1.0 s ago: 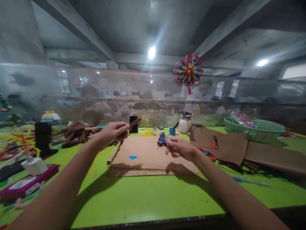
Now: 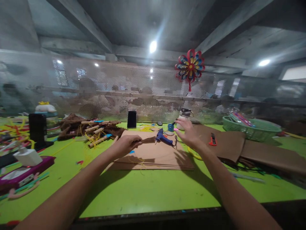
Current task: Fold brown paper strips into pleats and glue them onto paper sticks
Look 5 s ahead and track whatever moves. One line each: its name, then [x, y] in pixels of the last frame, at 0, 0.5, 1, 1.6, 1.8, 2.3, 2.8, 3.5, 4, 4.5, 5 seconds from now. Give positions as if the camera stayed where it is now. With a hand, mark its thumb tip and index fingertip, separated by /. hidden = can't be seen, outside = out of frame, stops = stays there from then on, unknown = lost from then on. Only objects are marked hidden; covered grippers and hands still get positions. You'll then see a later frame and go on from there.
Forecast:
folded brown paper strip: [146, 140] [146, 140] [154, 142] [144, 140] [149, 138] [152, 140] [149, 139] [155, 141] [167, 128] [172, 127] [172, 127]
left hand: [142, 143]/[142, 145] [142, 143]/[141, 145] [149, 145]/[147, 149] [143, 144]/[140, 148] [145, 143]/[143, 146] [145, 144]/[145, 145] [143, 143]/[141, 143] [150, 145]/[152, 146] [141, 142]/[141, 144] [130, 142]/[130, 146] [128, 143]/[129, 146]
right hand: [177, 130]/[175, 124] [165, 140]/[165, 148] [176, 126]/[177, 134] [186, 124]/[190, 129] [186, 125]/[190, 129] [167, 138]/[162, 139] [180, 131]/[181, 137] [158, 145]/[154, 139] [175, 131]/[175, 132] [180, 129]/[180, 131] [181, 129]/[180, 131]

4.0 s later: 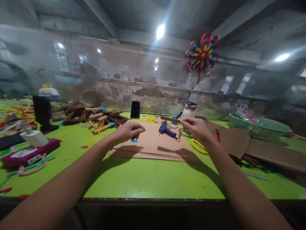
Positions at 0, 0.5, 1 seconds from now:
left hand: [145, 131]/[145, 133] [134, 130]/[133, 134] [132, 131]/[132, 134]

